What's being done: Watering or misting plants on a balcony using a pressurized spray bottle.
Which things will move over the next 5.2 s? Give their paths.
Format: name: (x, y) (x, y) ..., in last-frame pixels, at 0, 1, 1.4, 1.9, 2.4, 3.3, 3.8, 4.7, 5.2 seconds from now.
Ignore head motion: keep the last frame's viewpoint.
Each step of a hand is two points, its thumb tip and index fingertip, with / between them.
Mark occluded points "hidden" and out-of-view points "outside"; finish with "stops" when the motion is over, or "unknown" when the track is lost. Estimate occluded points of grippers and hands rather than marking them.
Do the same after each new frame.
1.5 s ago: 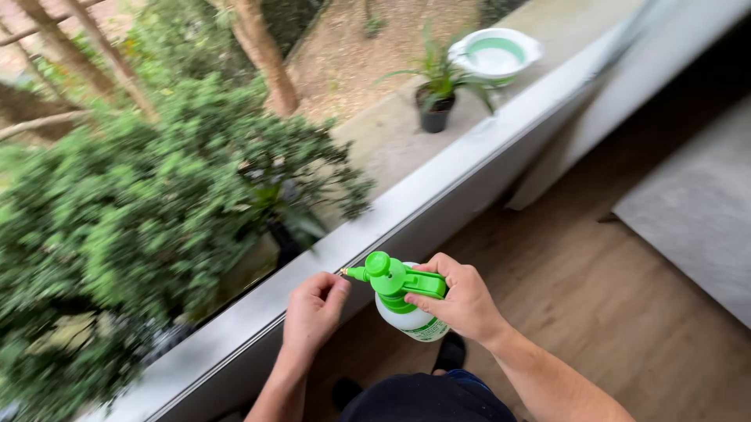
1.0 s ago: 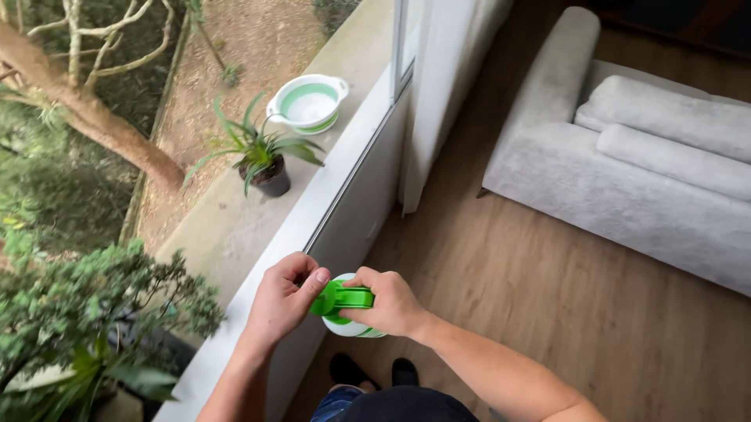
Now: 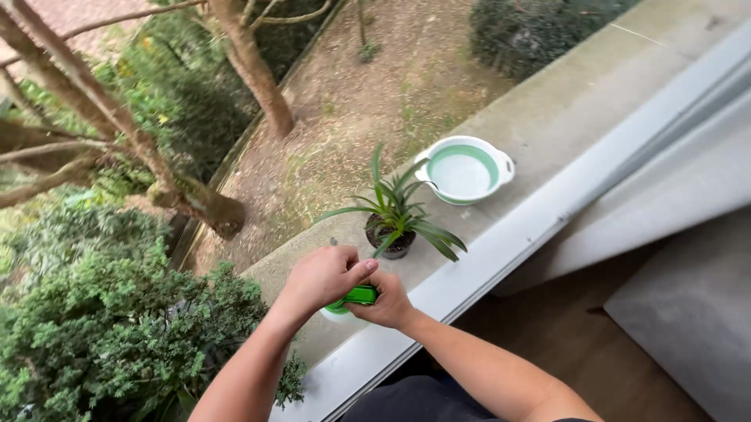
green and white pump spray bottle: (344, 301) (361, 282) (361, 281) (360, 283) (358, 281) (357, 280) (360, 283) (358, 282) (351, 289)
left hand: (374, 264)/(349, 275) (381, 206)/(361, 228) (376, 212)/(356, 233) (380, 227)/(356, 242) (378, 227)/(354, 238) (374, 214)/(351, 233) (377, 234)/(356, 244) (375, 234)/(354, 243) (362, 236)/(341, 247)
right hand: (348, 305)/(353, 287) (369, 290)/(367, 273) (367, 287)/(365, 270) (363, 286)/(364, 274) (361, 281)/(360, 268) (361, 281)/(362, 268) (363, 282)/(362, 266) (362, 282)/(361, 266) (362, 292)/(362, 284)

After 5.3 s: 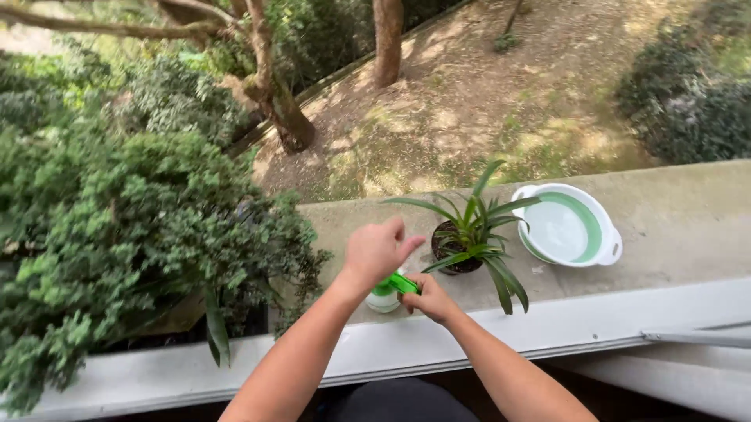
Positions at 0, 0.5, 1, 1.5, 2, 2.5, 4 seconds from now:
green and white pump spray bottle: (385, 294) (339, 274) (323, 269) (291, 293) (264, 304) (258, 322) (132, 402)
left hand: (422, 240)/(397, 241) (343, 322)/(312, 276) (339, 310)/(306, 277) (320, 343)/(269, 305) (291, 347)/(247, 305) (294, 363)/(248, 325) outside/(114, 395)
right hand: (399, 298)/(400, 297) (367, 278)/(360, 288) (339, 251)/(335, 266) (308, 262)/(306, 279) (293, 263)/(285, 278) (282, 278)/(276, 297) (164, 375)/(150, 400)

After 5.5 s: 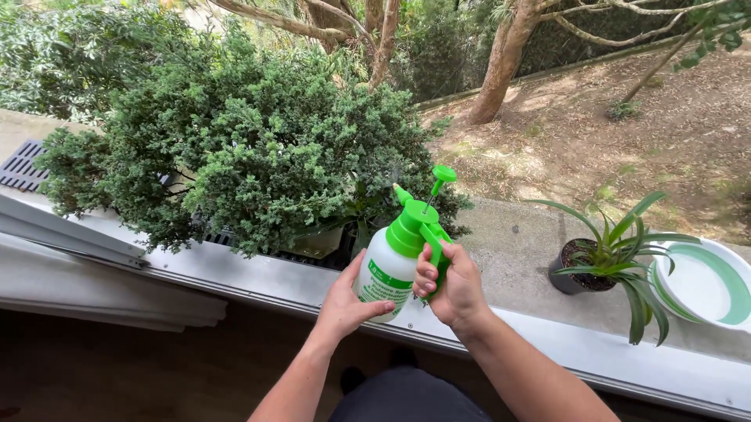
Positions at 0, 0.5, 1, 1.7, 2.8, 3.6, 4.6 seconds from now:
green and white pump spray bottle: (398, 256) (410, 271) (417, 267) (435, 281) (503, 288) (487, 304) (493, 311)
left hand: (394, 309)/(366, 249) (403, 325)/(381, 265) (406, 320)/(386, 256) (430, 330)/(413, 275) (519, 338)/(480, 289) (502, 352)/(474, 307) (503, 354)/(484, 316)
right hand: (445, 241)/(431, 252) (455, 263)/(441, 270) (468, 261)/(452, 270) (483, 261)/(469, 273) (534, 254)/(527, 272) (515, 266)/(508, 282) (518, 265)/(512, 277)

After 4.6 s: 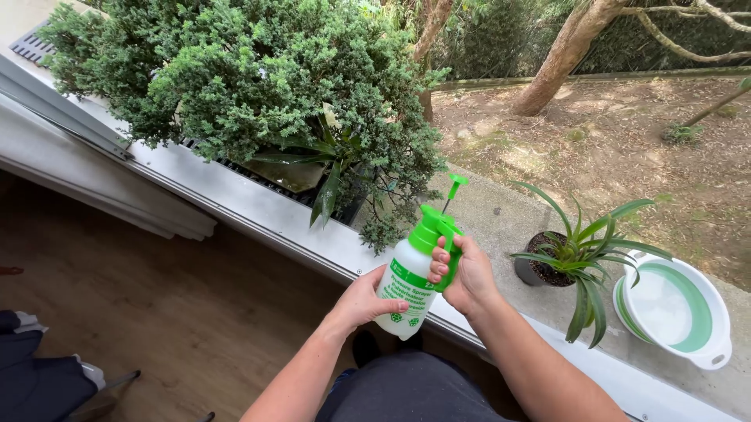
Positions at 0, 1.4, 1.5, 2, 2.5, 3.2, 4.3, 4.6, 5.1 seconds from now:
green and white pump spray bottle: (415, 270) (420, 289) (420, 292) (438, 275) (439, 246) (422, 217) (400, 237) (388, 246) (280, 225)
left hand: (407, 308)/(408, 273) (417, 333)/(413, 292) (419, 336)/(414, 293) (433, 320)/(429, 273) (429, 295)/(421, 242) (418, 269)/(403, 210) (400, 289)/(384, 233) (389, 295)/(361, 240) (278, 266)/(300, 266)
right hand: (455, 234)/(444, 243) (455, 251)/(444, 264) (454, 257)/(444, 266) (483, 251)/(469, 258) (485, 229)/(471, 237) (473, 195)/(457, 207) (439, 218)/(428, 227) (424, 219)/(404, 239) (284, 252)/(261, 234)

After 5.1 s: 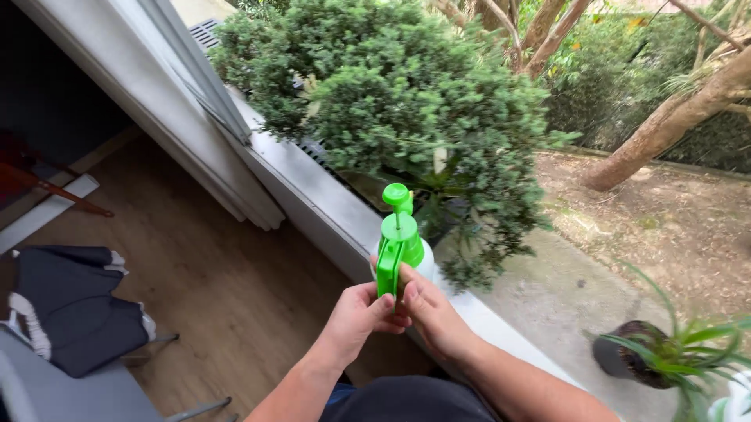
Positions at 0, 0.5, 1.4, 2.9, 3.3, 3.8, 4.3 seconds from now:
green and white pump spray bottle: (402, 256) (258, 218) (257, 136) (251, 122) (256, 130) (247, 114) (243, 120)
left hand: (391, 294)/(404, 298) (272, 238)/(281, 235) (247, 131)/(249, 153) (241, 111)/(239, 130) (247, 118)/(243, 137) (238, 106)/(240, 125) (234, 114)/(238, 131)
right hand: (414, 286)/(381, 259) (290, 225)/(285, 219) (256, 172)/(285, 138) (248, 154)/(280, 129) (251, 160)/(283, 140) (242, 141)/(275, 113) (241, 145)/(272, 117)

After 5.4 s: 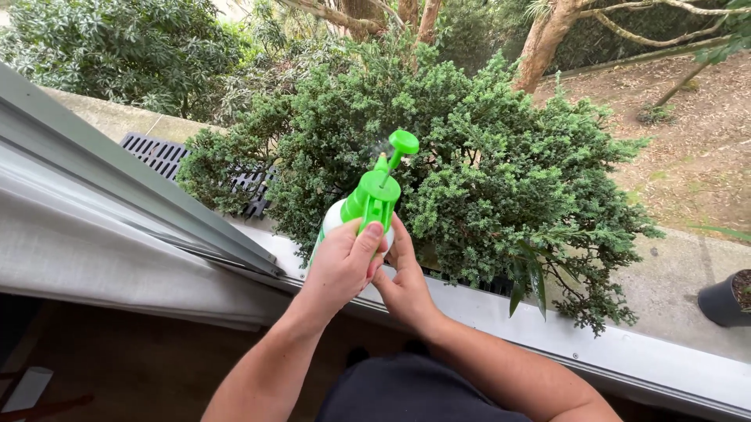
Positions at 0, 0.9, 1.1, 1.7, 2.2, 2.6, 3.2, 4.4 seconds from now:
green and white pump spray bottle: (358, 220) (364, 219) (351, 226) (350, 202) (364, 242) (338, 251) (406, 280) (526, 304)
left hand: (375, 224)/(382, 251) (387, 222)/(391, 247) (364, 228)/(374, 250) (344, 186)/(362, 208) (366, 254)/(373, 274) (339, 265)/(353, 282) (412, 297)/(427, 313) (573, 308)/(582, 319)
right hand: (366, 266)/(391, 214) (368, 273)/(394, 217) (355, 278)/(379, 220) (358, 259)/(383, 206) (370, 298)/(384, 246) (345, 304)/(359, 247) (425, 320)/(416, 268) (544, 338)/(511, 291)

